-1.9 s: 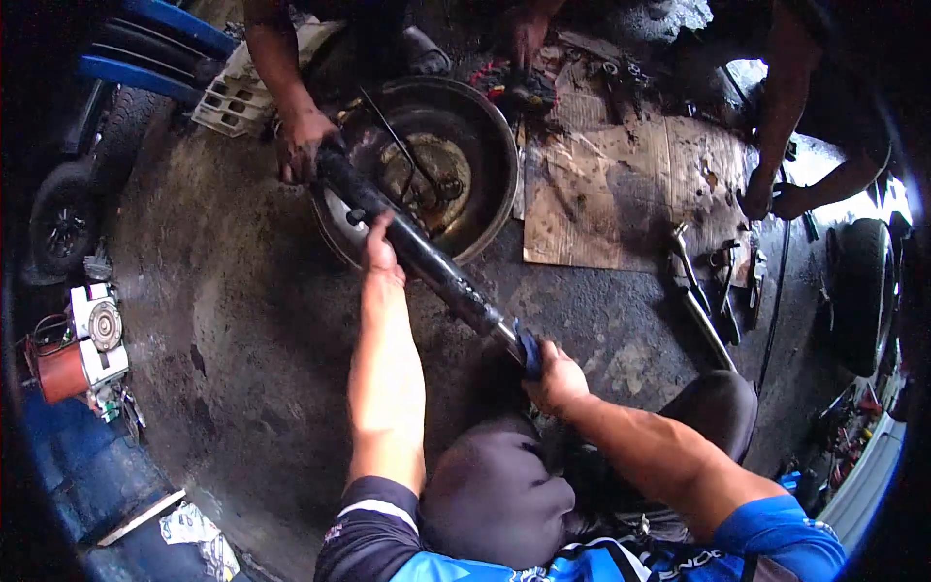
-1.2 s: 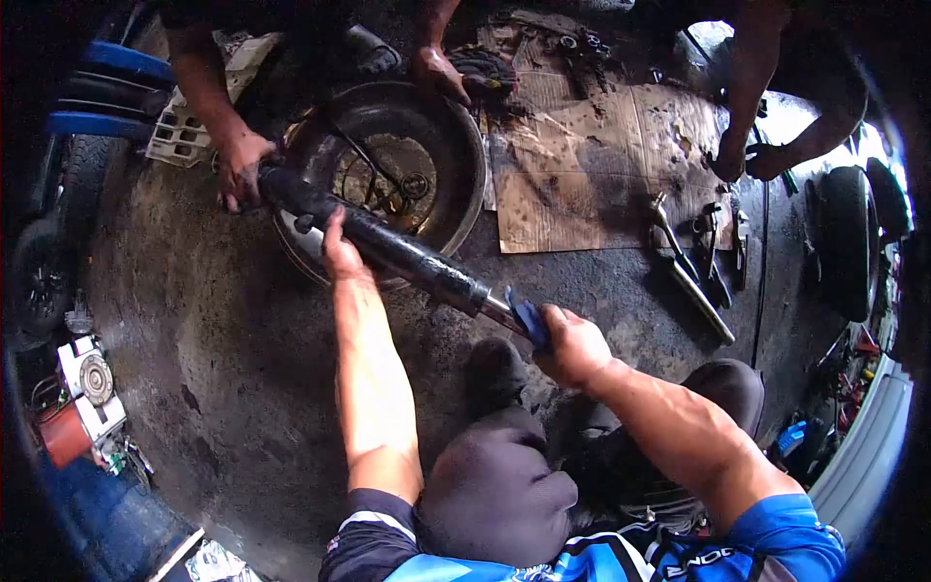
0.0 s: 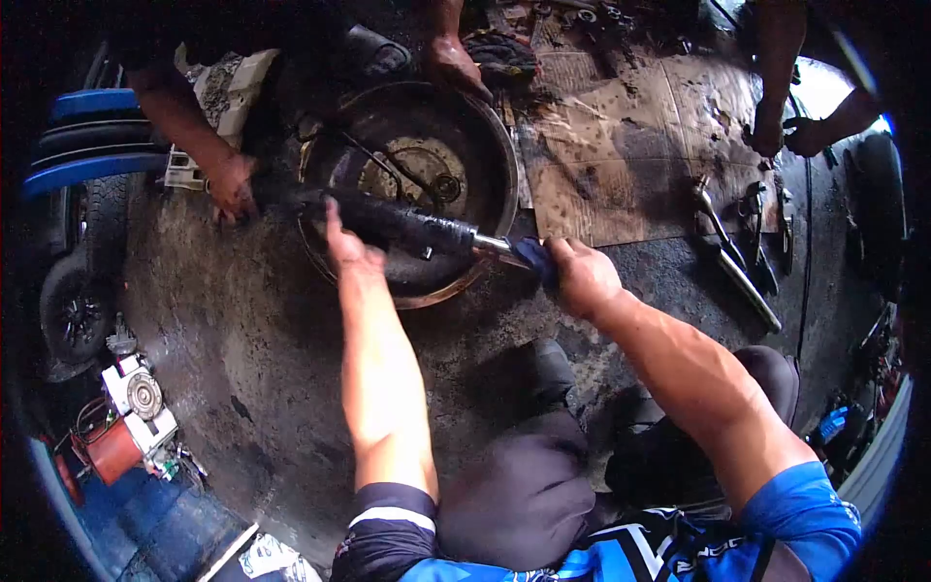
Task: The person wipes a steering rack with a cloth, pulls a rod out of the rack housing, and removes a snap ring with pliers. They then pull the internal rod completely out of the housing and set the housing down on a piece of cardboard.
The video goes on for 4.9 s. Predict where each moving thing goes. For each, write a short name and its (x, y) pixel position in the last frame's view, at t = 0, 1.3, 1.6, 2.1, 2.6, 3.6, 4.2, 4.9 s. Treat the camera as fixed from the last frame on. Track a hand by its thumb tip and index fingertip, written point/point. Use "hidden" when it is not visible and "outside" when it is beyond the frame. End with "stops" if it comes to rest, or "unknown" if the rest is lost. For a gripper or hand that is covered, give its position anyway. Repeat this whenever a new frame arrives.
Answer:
black steering rack housing with steel rod: (375, 218) (359, 211) (358, 213) (362, 215) (369, 223) (382, 213) (396, 215) (424, 216)
dark blue cloth: (537, 259) (540, 257) (532, 257) (525, 269) (544, 302) (526, 291) (538, 300) (516, 238)
left hand: (333, 191)/(354, 181) (419, 217)/(430, 206) (423, 224)/(429, 214) (422, 208)/(415, 216) (420, 216)/(422, 213) (442, 224)/(457, 213) (474, 230)/(488, 220) (481, 230)/(504, 218)
right hand: (562, 271)/(554, 247) (554, 284)/(551, 248) (562, 278)/(553, 250) (547, 296)/(547, 271) (543, 299)/(541, 274) (514, 278)/(519, 256) (525, 233)/(533, 236) (533, 222)/(544, 232)

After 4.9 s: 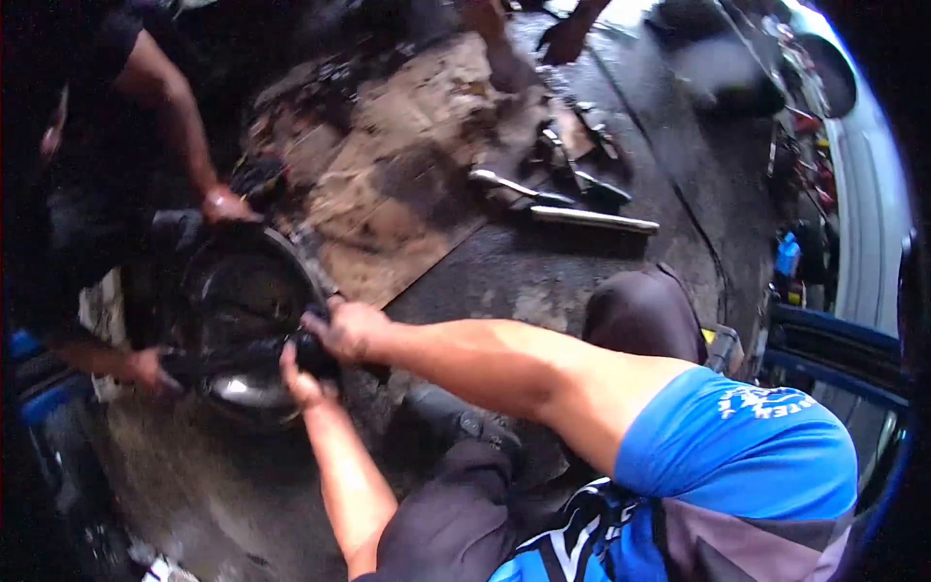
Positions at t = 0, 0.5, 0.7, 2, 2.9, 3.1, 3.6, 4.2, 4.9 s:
dark blue cloth: (323, 329) (345, 308) (422, 255) (472, 284) stops
snap ring pliers: hidden hidden hidden hidden hidden hidden (373, 69) (374, 186) (381, 261)
right hand: (307, 319)/(336, 313) (336, 307)/(366, 301) (433, 261)/(437, 259) (389, 107)/(383, 73) (387, 105)/(378, 88) (376, 100)/(374, 81) (367, 84)/(372, 76) (364, 197)/(363, 185) (413, 255)/(398, 256)

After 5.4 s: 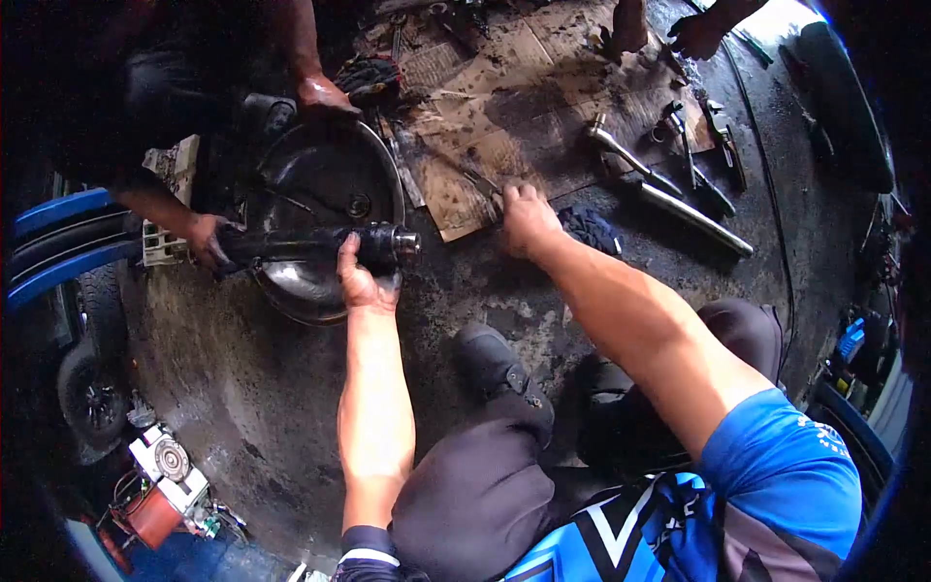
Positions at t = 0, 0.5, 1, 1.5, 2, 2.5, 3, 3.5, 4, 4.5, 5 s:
black steering rack housing with steel rod: (295, 244) (290, 241) (278, 247) (275, 254) (265, 261) (266, 268) (274, 271) (263, 278) stops
dark blue cloth: (589, 233) (589, 233) (589, 233) (589, 233) (589, 233) (589, 233) (589, 233) (487, 284) (358, 321) (345, 299) (367, 292)
snap ring pliers: (487, 191) (423, 283) (396, 286) (370, 304) (368, 308) (377, 320) (498, 295) (479, 308) (453, 327) stops
left hand: (352, 231)/(364, 223) (328, 225)/(349, 212) (316, 231)/(339, 215) (307, 242)/(337, 225) (287, 255)/(320, 233) (290, 263)/(319, 239) (299, 265)/(315, 243) (294, 268)/(308, 251) (287, 275)/(314, 257) (301, 271)/(325, 254) (419, 333)/(417, 314)
right hand: (511, 217)/(508, 184) (442, 328)/(436, 278) (398, 341)/(401, 288) (358, 362)/(362, 316) (357, 363)/(374, 331) (350, 367)/(369, 341) (505, 315)/(507, 272) (481, 254)/(470, 239) (340, 309)/(343, 254) (358, 295)/(328, 245) (344, 289)/(323, 241)

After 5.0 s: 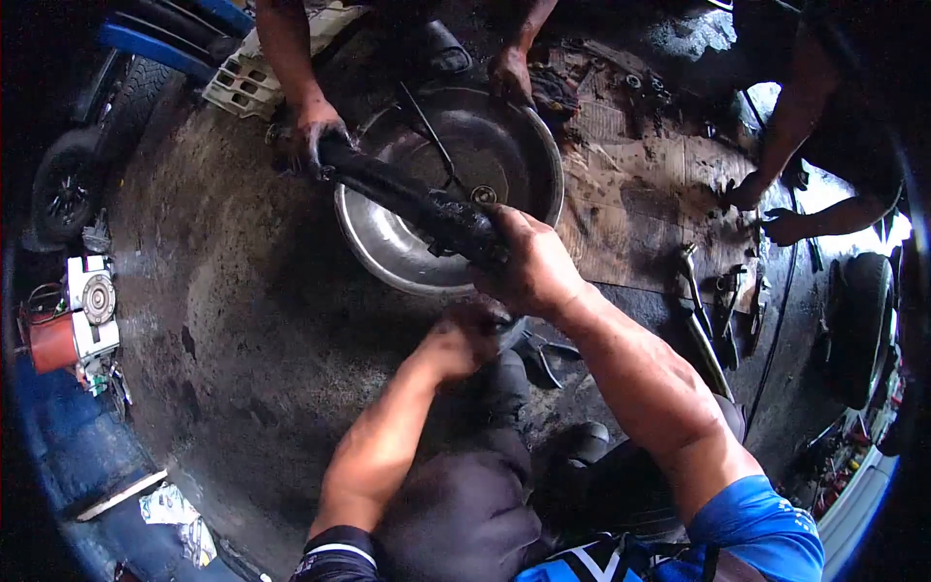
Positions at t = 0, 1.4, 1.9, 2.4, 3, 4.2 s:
black steering rack housing with steel rod: (400, 194) (426, 188) (431, 165) (425, 165) (414, 169) (375, 186)
dark blue cloth: (487, 276) (468, 260) (478, 234) (468, 231) (456, 244) (417, 270)
snap ring pliers: (538, 349) (543, 344) (535, 288) (504, 270) (494, 281) (491, 277)
left hand: (490, 337)/(498, 319) (434, 206)/(465, 186) (443, 179)/(474, 162) (438, 174)/(469, 156) (428, 185)/(461, 168) (380, 214)/(420, 182)
right hand: (482, 262)/(491, 206) (562, 365)/(562, 339) (537, 354)/(554, 296) (495, 331)/(520, 272) (482, 315)/(491, 304) (492, 296)/(488, 267)

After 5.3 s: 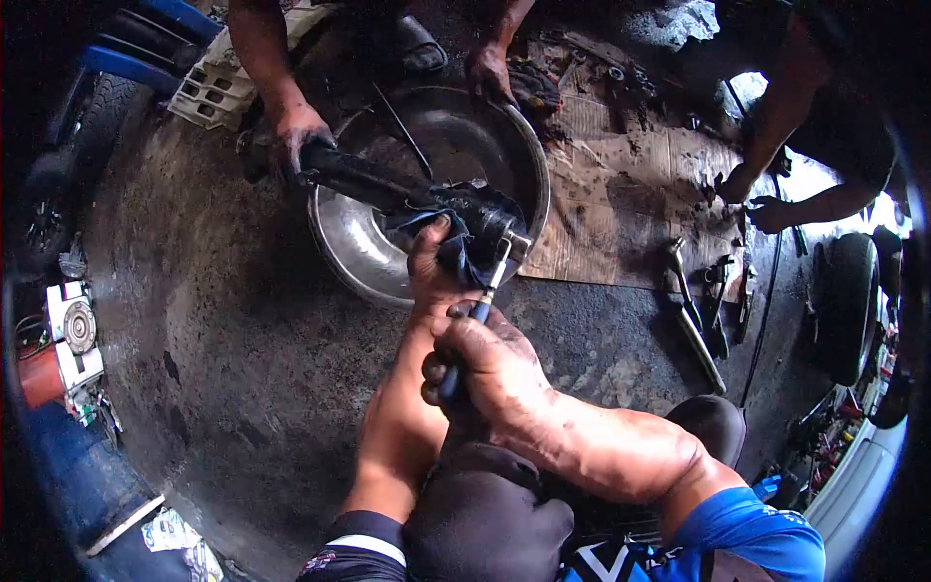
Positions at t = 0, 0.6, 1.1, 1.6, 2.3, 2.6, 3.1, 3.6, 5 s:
black steering rack housing with steel rod: (393, 191) (382, 193) (387, 206) (386, 204) (376, 203) stops
dark blue cloth: (454, 250) (437, 270) (430, 284) (431, 281) (438, 271) (437, 274) (430, 279) (441, 269) (467, 253)
snap ring pliers: (495, 279) (513, 268) (530, 227) (510, 242) (509, 285) (509, 272) (510, 255) (517, 250) (547, 241)
left hand: (437, 214)/(466, 209) (397, 210)/(439, 182) (394, 220)/(433, 196) (396, 216)/(437, 198) (407, 216)/(453, 197) (406, 223)/(441, 207) (397, 224)/(430, 208) (409, 220)/(436, 209) (442, 213)/(451, 211)
right hand: (437, 332)/(450, 314) (521, 289)/(519, 271) (556, 209)/(548, 199) (524, 239)/(519, 220) (500, 296)/(501, 276) (511, 280)/(508, 261) (516, 256)/(508, 238) (519, 254)/(512, 233) (594, 273)/(583, 247)

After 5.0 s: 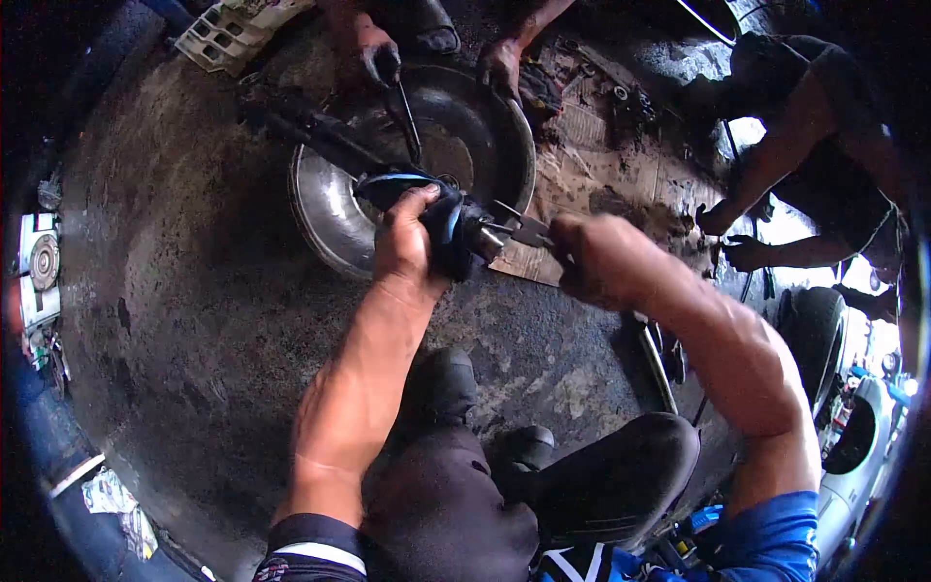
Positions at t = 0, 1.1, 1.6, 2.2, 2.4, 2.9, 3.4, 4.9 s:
black steering rack housing with steel rod: (364, 164) (361, 178) (364, 171) (375, 154) (374, 149) (368, 148) (360, 153) (345, 161)
dark blue cloth: (448, 230) (429, 252) (408, 257) (403, 241) (405, 242) (401, 244) (402, 246) (419, 245)
snap ring pliers: (531, 231) (517, 245) (491, 316) (456, 283) (463, 275) (470, 272) (480, 254) (535, 269)
left hand: (430, 185)/(440, 185) (415, 205)/(423, 208) (388, 195)/(415, 186) (369, 162)/(412, 152) (370, 163)/(412, 157) (373, 162)/(417, 161) (375, 171)/(403, 168) (396, 182)/(409, 188)
right hand: (574, 270)/(566, 243) (571, 283)/(564, 259) (484, 360)/(496, 333) (440, 327)/(448, 285) (474, 289)/(478, 265) (459, 286)/(472, 274) (494, 255)/(500, 242) (531, 283)/(537, 263)

